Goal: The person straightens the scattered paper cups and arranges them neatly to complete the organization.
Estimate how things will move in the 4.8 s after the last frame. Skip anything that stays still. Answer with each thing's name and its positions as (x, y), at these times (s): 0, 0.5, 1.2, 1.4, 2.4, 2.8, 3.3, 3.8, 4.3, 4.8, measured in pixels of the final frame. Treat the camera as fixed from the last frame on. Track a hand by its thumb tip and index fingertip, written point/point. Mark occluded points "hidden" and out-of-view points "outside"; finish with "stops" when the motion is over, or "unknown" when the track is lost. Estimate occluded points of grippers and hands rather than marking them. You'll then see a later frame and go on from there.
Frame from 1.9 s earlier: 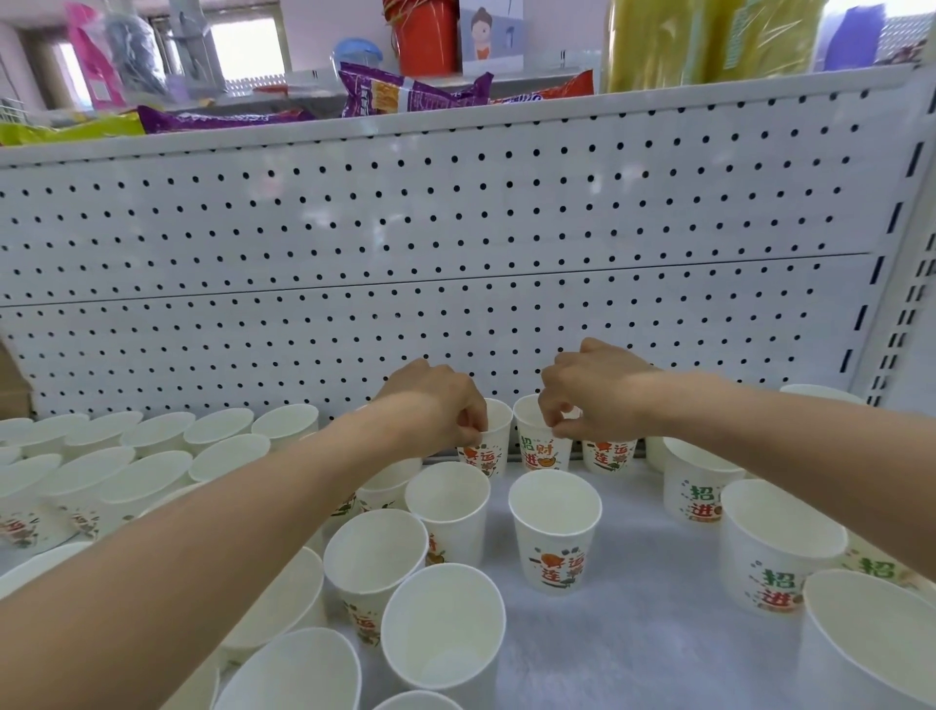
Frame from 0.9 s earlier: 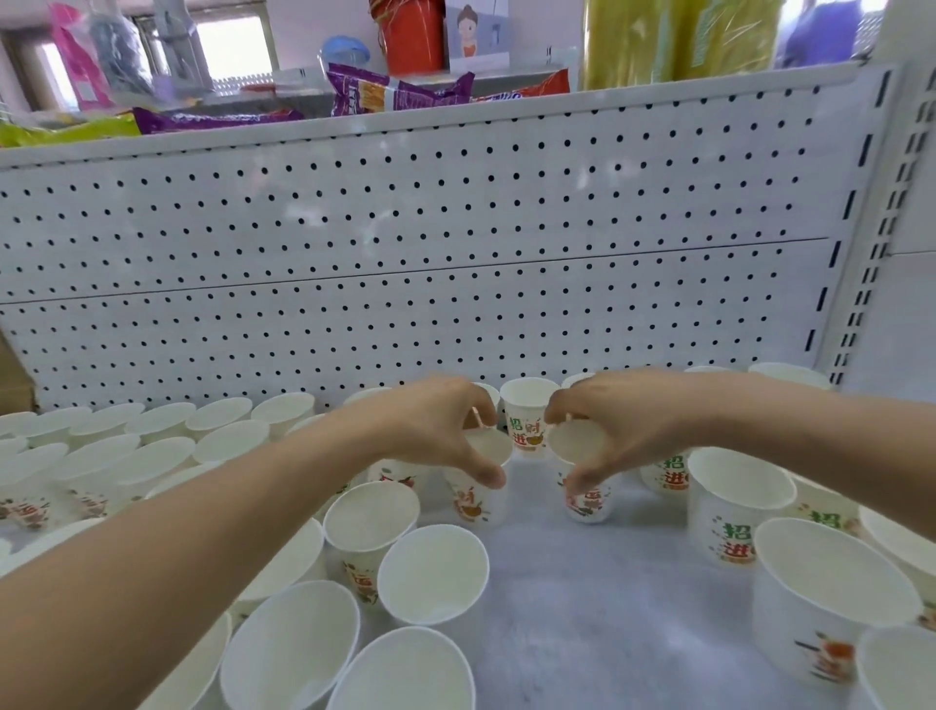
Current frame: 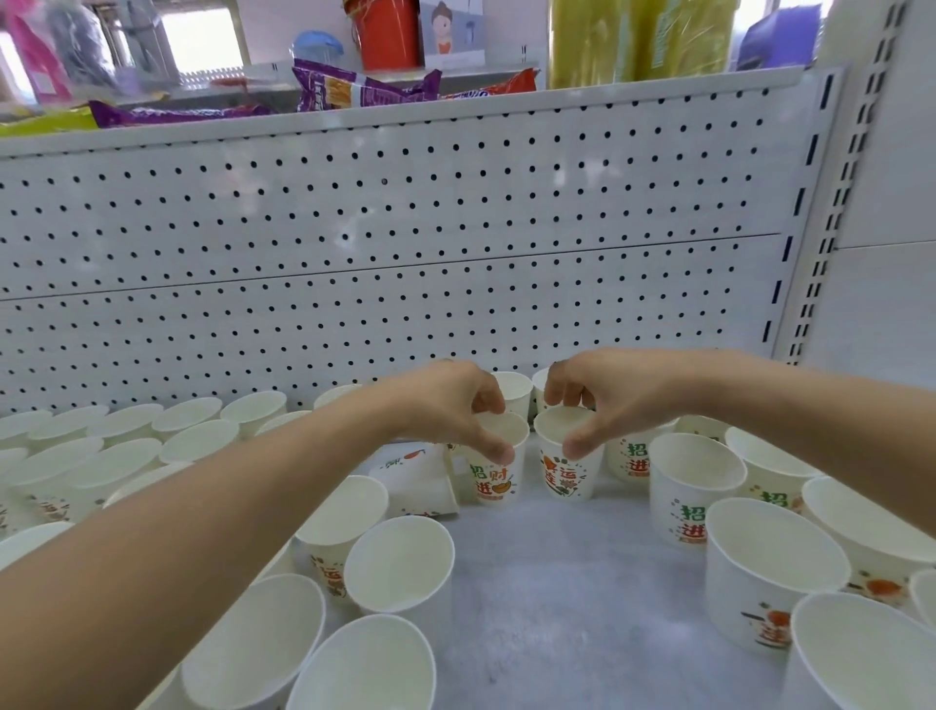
paper cup with red lettering: (569, 452) (574, 446) (573, 429) stops
paper cup with red and blue lettering: (414, 479) (414, 479) (414, 479) (403, 465) (366, 460) (347, 460) (404, 424) (413, 468) (421, 464) (425, 461)
white printed paper cup: (336, 397) (336, 397) (347, 424) (347, 421) (378, 409) (372, 403) stops
paper cup with red lettering: hidden (282, 454) (282, 454) (282, 454) (282, 454) (273, 468) (325, 441) (338, 460) (352, 452) (363, 449)
left hand: (515, 454)/(501, 408) (540, 443)/(504, 372) (356, 408)/(360, 389) (353, 414)/(352, 386) (379, 410)/(387, 383) (317, 437)/(317, 426) (347, 428)/(355, 429) (364, 468)/(366, 452) (352, 464)/(357, 463) (361, 463)/(366, 459)
right hand: (558, 455)/(545, 405) (563, 449)/(556, 397) (425, 425)/(470, 421) (407, 433)/(450, 425) (397, 441)/(427, 454) (369, 454)/(398, 444) (409, 396)/(423, 408) (410, 472)/(422, 452) (430, 457)/(439, 456) (426, 463)/(438, 455)

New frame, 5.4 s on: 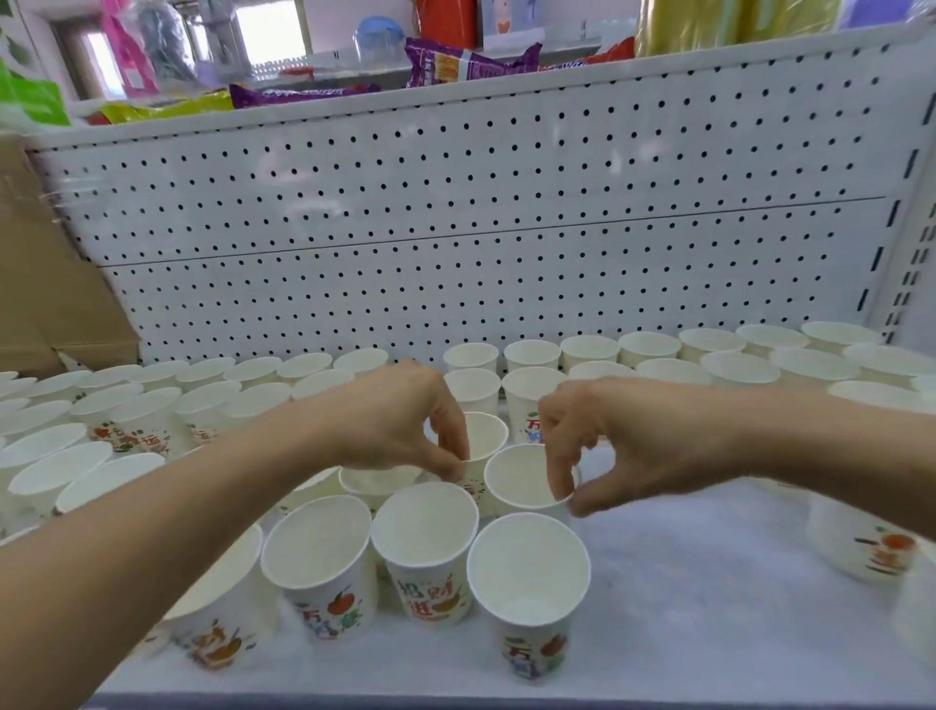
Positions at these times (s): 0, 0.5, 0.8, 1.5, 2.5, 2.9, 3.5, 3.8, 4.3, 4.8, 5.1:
paper cup with red lettering: (475, 451) (594, 460) (607, 469) (619, 457) (621, 451) (628, 449) (636, 446) (634, 431) stops
paper cup with red lettering: (529, 482) (687, 469) (697, 473) (710, 454) (704, 447) (709, 447) (716, 447) (726, 437) stops
paper cup with green and red lettering: (427, 549) (427, 549) (427, 549) (427, 549) (427, 549) (427, 549) (427, 549) (427, 549) (429, 554) (627, 538) (649, 530)
paper cup with orange fruit print: (529, 590) (529, 590) (529, 590) (529, 590) (529, 590) (529, 590) (529, 590) (529, 590) (531, 598) (769, 540) (778, 542)
left hand: (470, 475)/(468, 466) (610, 455)/(611, 452) (612, 462)/(623, 430) (628, 459)/(607, 443) (645, 452)/(614, 405) (652, 450)/(623, 397) (659, 432)/(627, 383) (611, 444)/(581, 393) (447, 611)/(485, 490) (681, 563)/(654, 461) (704, 539)/(648, 430)
right hand: (563, 511)/(551, 498) (733, 480)/(724, 464) (696, 477)/(693, 449) (708, 447)/(738, 431) (672, 426)/(691, 372) (685, 434)/(692, 372) (683, 412)/(698, 365) (696, 492)/(655, 435) (515, 649)/(482, 478) (761, 580)/(696, 438) (786, 565)/(723, 431)

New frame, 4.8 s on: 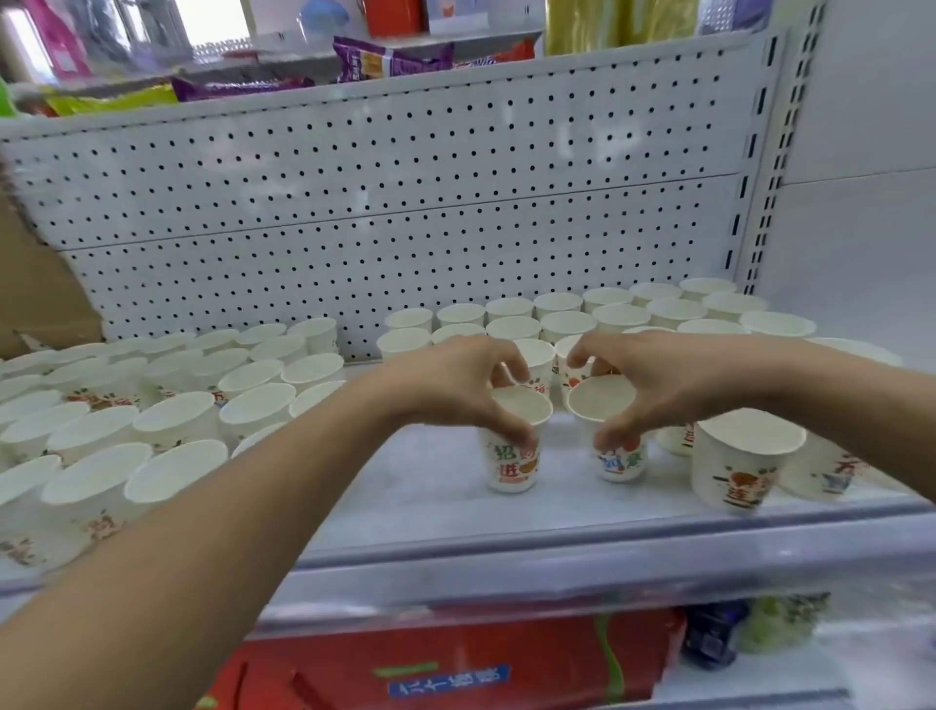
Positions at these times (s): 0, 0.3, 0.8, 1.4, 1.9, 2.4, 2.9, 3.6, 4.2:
paper cup with green and red lettering: (513, 438) (529, 430) (539, 420) (539, 414) (534, 397) stops
paper cup with orange fruit print: (610, 427) (613, 427) (613, 415) (611, 412) (611, 389) stops
paper cup with green and red lettering: (99, 495) (99, 495) (99, 495) (99, 495) (99, 495) (189, 513) (408, 491) (527, 472) (543, 466)
paper cup with orange fruit print: (175, 476) (175, 476) (175, 476) (175, 476) (175, 476) (286, 490) (551, 478) (629, 465) (640, 464)
left hand: (537, 440)/(530, 378) (552, 422)/(528, 357) (560, 412)/(531, 348) (559, 407)/(528, 348) (269, 438)/(269, 414) (215, 504)/(202, 510) (429, 495)/(422, 479) (535, 476)/(510, 466) (582, 492)/(526, 411)
right hand: (589, 446)/(559, 358) (601, 432)/(578, 351) (599, 423)/(594, 346) (592, 408)/(594, 343) (361, 429)/(343, 402) (300, 476)/(303, 471) (586, 475)/(581, 475) (670, 473)/(678, 472) (599, 461)/(636, 387)

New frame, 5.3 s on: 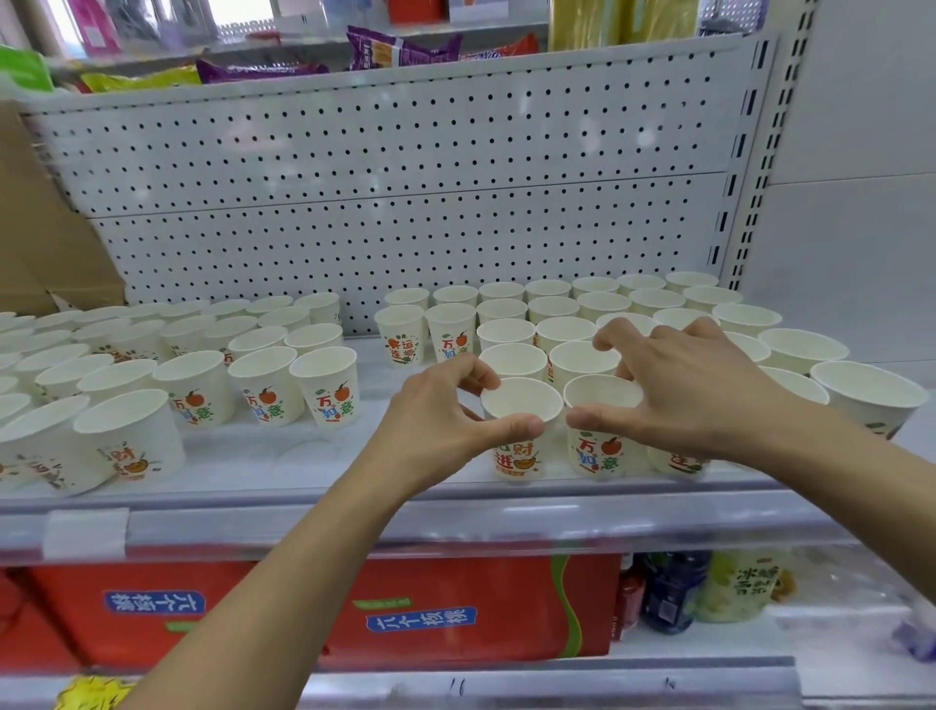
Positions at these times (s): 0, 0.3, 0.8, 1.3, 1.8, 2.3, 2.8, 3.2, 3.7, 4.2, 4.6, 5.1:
paper cup with orange fruit print: (266, 384) (266, 384) (266, 384) (266, 384) (264, 382) (281, 389) (376, 365) (370, 362) (379, 360) (379, 357) (374, 350) (374, 350)
paper cup with orange fruit print: (328, 385) (328, 385) (328, 385) (328, 385) (344, 382) (392, 370) (421, 356) (418, 353) (413, 349) (413, 346) (393, 346) (393, 346)
paper cup with red lettering: (257, 343) (257, 343) (257, 343) (257, 343) (257, 343) (257, 343) (257, 343) (257, 343) (257, 343) (257, 343) (257, 343) (260, 361)
paper cup with green and red lettering: (314, 338) (314, 338) (314, 338) (314, 338) (314, 338) (314, 338) (314, 338) (314, 338) (314, 338) (314, 338) (314, 338) (319, 358)
left hand: (547, 424)/(503, 386) (540, 420)/(506, 386) (505, 393)/(476, 359) (258, 373)/(252, 335) (288, 388)/(282, 337) (296, 390)/(293, 345) (401, 356)/(379, 320) (385, 354)/(379, 317) (399, 346)/(382, 314) (399, 343)/(381, 311) (324, 281)/(326, 273) (269, 354)/(265, 352)
right hand: (563, 410)/(591, 337) (569, 408)/(586, 333) (545, 372)/(540, 316) (298, 364)/(322, 297) (322, 385)/(340, 318) (379, 369)/(393, 306) (401, 354)/(429, 300) (413, 341)/(434, 298) (414, 336)/(441, 291) (421, 336)/(441, 287) (401, 298)/(424, 272) (305, 347)/(309, 344)

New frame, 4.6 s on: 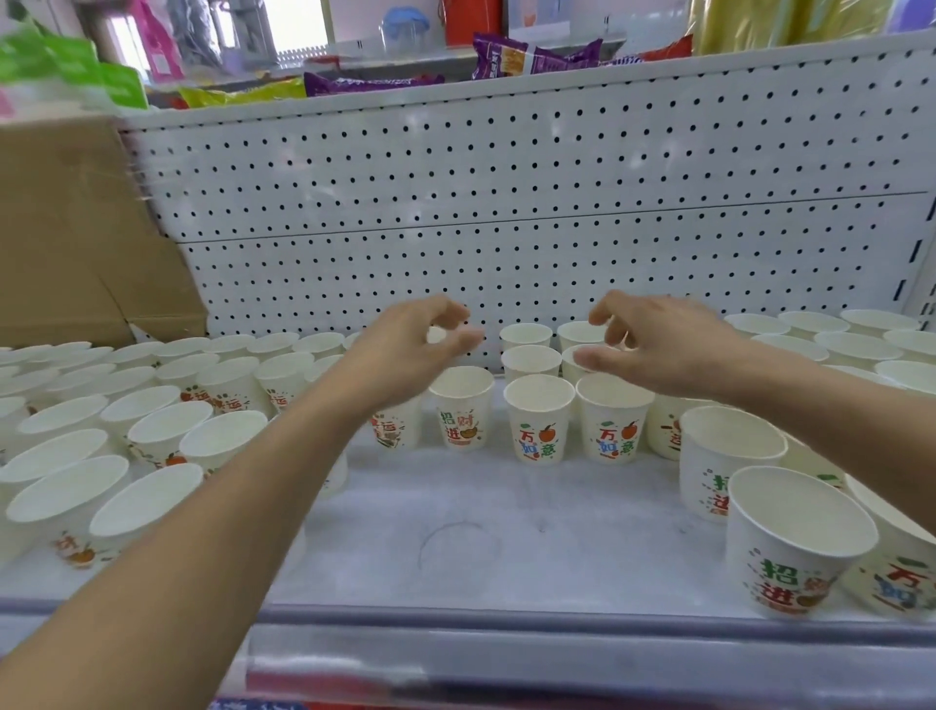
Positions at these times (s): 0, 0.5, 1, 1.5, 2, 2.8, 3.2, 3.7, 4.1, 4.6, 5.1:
paper cup with red lettering: (395, 425) (388, 420) (485, 495) (550, 496) (552, 485) (548, 451) stops
paper cup with green and red lettering: (462, 407) (453, 415) (586, 494) (636, 497) (638, 485) (632, 455) stops
paper cup with red lettering: (158, 529) (158, 529) (158, 529) (158, 529) (158, 529) (158, 529) (158, 529) (196, 523) (394, 522) (444, 541) (458, 540)
paper cup with green and red lettering: (146, 505) (146, 505) (146, 505) (146, 505) (146, 505) (146, 505) (146, 505) (260, 529) (490, 541) (568, 552) (570, 552)
left hand: (483, 326)/(471, 313) (397, 410)/(390, 405) (505, 486)/(491, 488) (570, 489)/(535, 404) (583, 479)/(541, 399) (550, 477)/(511, 413) (135, 585)/(47, 540) (221, 553)/(110, 469) (402, 566)/(332, 455) (467, 594)/(431, 451) (474, 551)/(450, 461)
right hand: (570, 347)/(585, 313) (441, 402)/(442, 397) (589, 495)/(602, 488) (607, 492)/(608, 409) (610, 471)/(619, 386) (560, 459)/(557, 403) (232, 595)/(301, 456) (219, 555)/(298, 440) (448, 564)/(517, 452) (542, 583)/(627, 454) (528, 528)/(584, 409)

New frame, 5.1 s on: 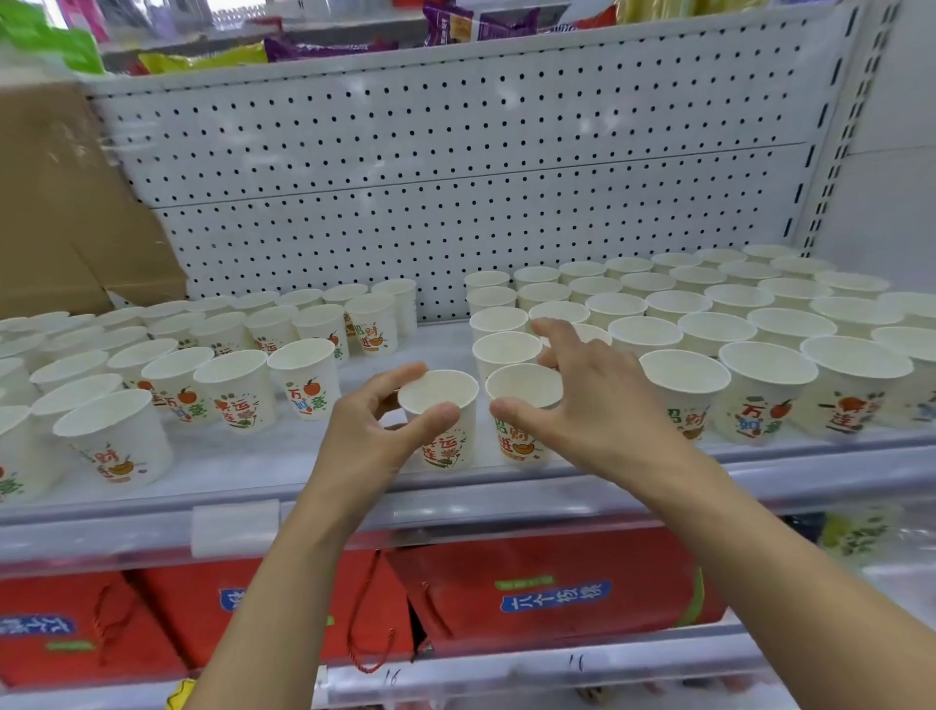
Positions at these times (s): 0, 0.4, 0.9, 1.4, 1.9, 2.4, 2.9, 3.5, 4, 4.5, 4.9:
paper cup with red lettering: (440, 417) (471, 418) (503, 415) (511, 414) (523, 413) (526, 412) (520, 411) (512, 409) hidden hidden hidden
paper cup with green and red lettering: (524, 411) (555, 409) (580, 405) (588, 407) (597, 403) (597, 403) (597, 403) (597, 403) hidden hidden hidden
paper cup with orange fruit print: (320, 328) (320, 328) (320, 328) (320, 328) (320, 328) (320, 328) (320, 328) (320, 328) (325, 333) (339, 354) (332, 365)
paper cup with green and red lettering: (373, 322) (373, 322) (373, 322) (373, 322) (373, 322) (373, 322) (373, 322) (373, 322) (375, 325) (385, 376) (404, 392)
left hand: (453, 411)/(430, 363) (493, 406)/(454, 357) (542, 402)/(482, 362) (548, 400)/(485, 360) (560, 396)/(496, 351) (560, 396)/(489, 341) (557, 412)/(489, 336) (384, 378)/(375, 329) (318, 319)/(325, 308) (309, 352)/(319, 350) (325, 293)/(334, 283)
right hand: (492, 394)/(530, 310) (532, 395)/(547, 318) (568, 404)/(548, 318) (559, 399)/(554, 321) (570, 398)/(572, 312) (601, 331)/(599, 298) (610, 361)/(595, 334) (499, 309)/(481, 293) (370, 323)/(363, 309) (352, 358)/(357, 350) (373, 281)/(379, 276)

